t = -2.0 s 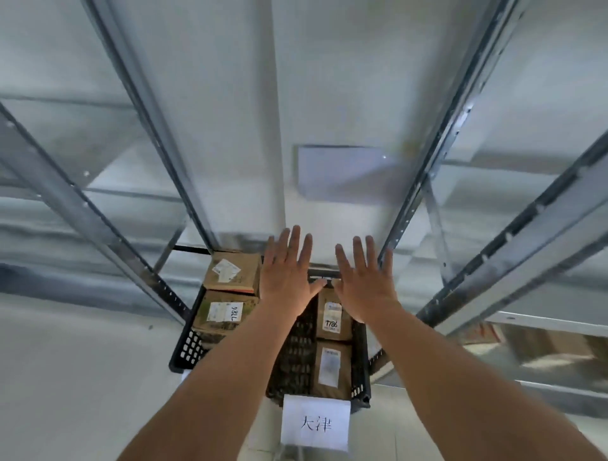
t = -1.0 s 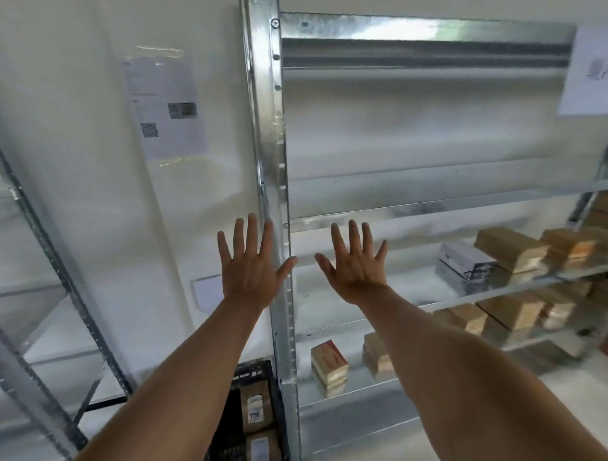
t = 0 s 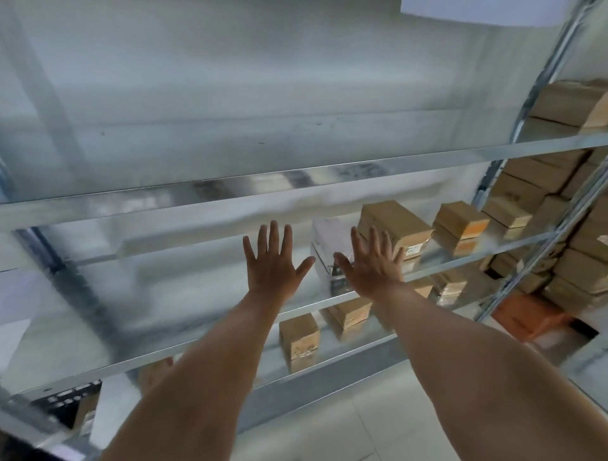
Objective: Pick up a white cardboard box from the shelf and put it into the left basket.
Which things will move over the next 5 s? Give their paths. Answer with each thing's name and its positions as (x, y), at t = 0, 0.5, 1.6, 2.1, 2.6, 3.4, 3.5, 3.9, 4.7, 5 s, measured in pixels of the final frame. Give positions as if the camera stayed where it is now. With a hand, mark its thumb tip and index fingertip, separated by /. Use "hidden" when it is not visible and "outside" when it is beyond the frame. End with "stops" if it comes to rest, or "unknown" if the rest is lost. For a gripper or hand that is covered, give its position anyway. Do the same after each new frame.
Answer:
white YUANMU cardboard box: (333, 243) (333, 243) (352, 251) (376, 251) (401, 227) (408, 215) (415, 210) (417, 206) (414, 202) (423, 199)
left hand: (311, 255)/(286, 224) (333, 245)/(312, 241) (360, 266)/(355, 267) (388, 283)/(383, 267) (429, 266)/(423, 248) (433, 243)/(412, 217) (461, 235)/(434, 214) (462, 234)/(440, 211) (446, 233)/(425, 209) (445, 217)/(440, 203)
right hand: (338, 251)/(355, 225) (357, 239)/(365, 228) (385, 264)/(388, 262) (411, 274)/(405, 262) (454, 246)/(448, 239) (472, 229)/(453, 222) (470, 229)/(457, 224) (474, 226)/(464, 223) (477, 221)/(464, 212) (486, 218)/(471, 207)

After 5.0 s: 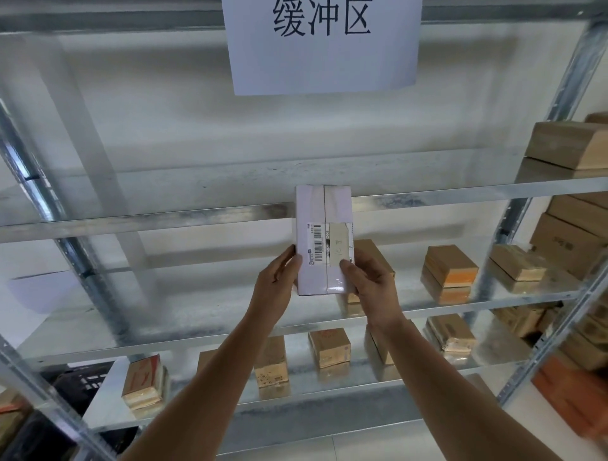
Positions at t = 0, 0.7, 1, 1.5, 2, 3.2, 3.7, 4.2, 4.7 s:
white YUANMU cardboard box: (325, 240) (318, 266) (269, 302) (37, 361) outside outside outside outside outside
left hand: (297, 258)/(303, 244) (295, 285)/(305, 269) (254, 321)/(258, 305) (54, 380)/(55, 353) outside outside outside outside outside
right hand: (346, 262)/(340, 251) (337, 286)/(338, 276) (292, 316)/(293, 293) (97, 365)/(104, 344) (7, 389)/outside outside outside outside outside

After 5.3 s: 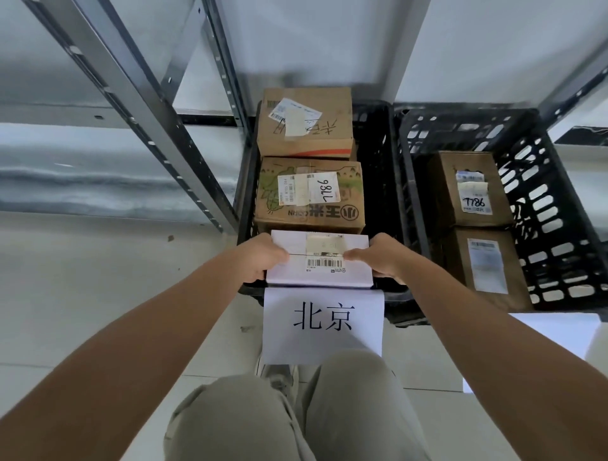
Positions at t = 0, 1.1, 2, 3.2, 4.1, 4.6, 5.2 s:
white YUANMU cardboard box: (319, 259) (306, 277) (302, 273) stops
green-printed corn cardboard box: (310, 195) (310, 195) (310, 200) (363, 140) (406, 129) stops
flat brown box with 7786 label: hidden hidden hidden (308, 233) (306, 222) (322, 226) (335, 220)
left hand: (290, 263)/(290, 256) (269, 271)/(273, 257) (314, 249)/(310, 236) (318, 162)/(319, 127) (299, 238)/(281, 218) (309, 238)/(276, 230) (299, 223)/(295, 227)
right hand: (335, 254)/(359, 253) (325, 281)/(332, 285) (342, 206)/(340, 220) (443, 140)/(403, 156) (471, 149)/(432, 149) (466, 153)/(428, 153) (470, 151)/(434, 152)

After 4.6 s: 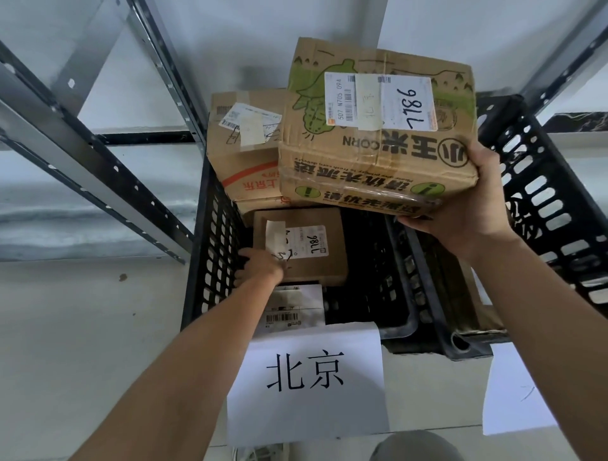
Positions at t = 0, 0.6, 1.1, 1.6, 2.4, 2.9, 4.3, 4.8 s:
green-printed corn cardboard box: (379, 125) (381, 126) (466, 63) (487, 127) (293, 214) (284, 237) hidden hidden
flat brown box with 7786 label: (299, 245) (313, 238) (308, 218) (270, 59) (263, 69) (259, 71) (286, 223) (270, 216)
left hand: (285, 262)/(245, 256) (270, 246)/(265, 251) (245, 223)/(238, 220) (206, 75)/(189, 80) (209, 72)/(193, 82) (202, 75)/(194, 88) (229, 231)/(219, 206) (252, 231)/(229, 200)
right hand: (462, 145)/(413, 149) (467, 141)/(420, 148) outside/(526, 94) outside/(556, 147) (342, 207)/(337, 214) (324, 237)/(314, 241) (332, 216)/(347, 194) (284, 254)/(298, 196)

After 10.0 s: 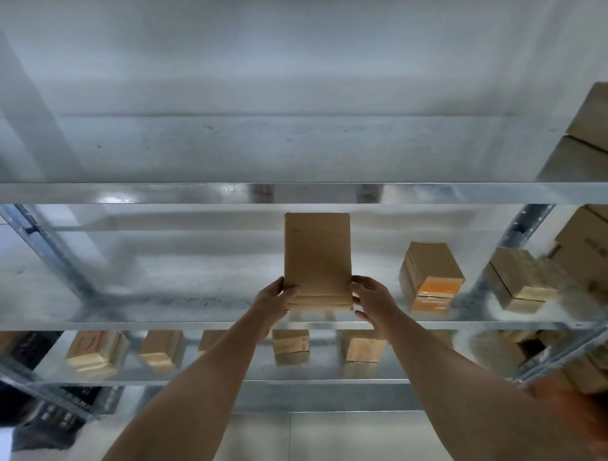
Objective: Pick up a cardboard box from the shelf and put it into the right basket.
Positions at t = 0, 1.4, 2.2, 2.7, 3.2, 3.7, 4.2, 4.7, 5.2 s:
brown box with long shipping label: (318, 259) (319, 257) (327, 252) (324, 255) (310, 267) (258, 312) (156, 392) (1, 425) outside
left hand: (297, 288)/(296, 277) (309, 276)/(305, 263) (290, 266)/(289, 249) (293, 265)/(293, 251) (271, 275)/(277, 266) (201, 324)/(220, 328) (67, 421)/(104, 422) outside outside
right hand: (352, 285)/(346, 279) (333, 272)/(334, 263) (345, 264)/(353, 259) (343, 270)/(353, 262) (323, 284)/(328, 270) (272, 331)/(284, 317) (162, 410)/(179, 396) outside/(8, 428) outside

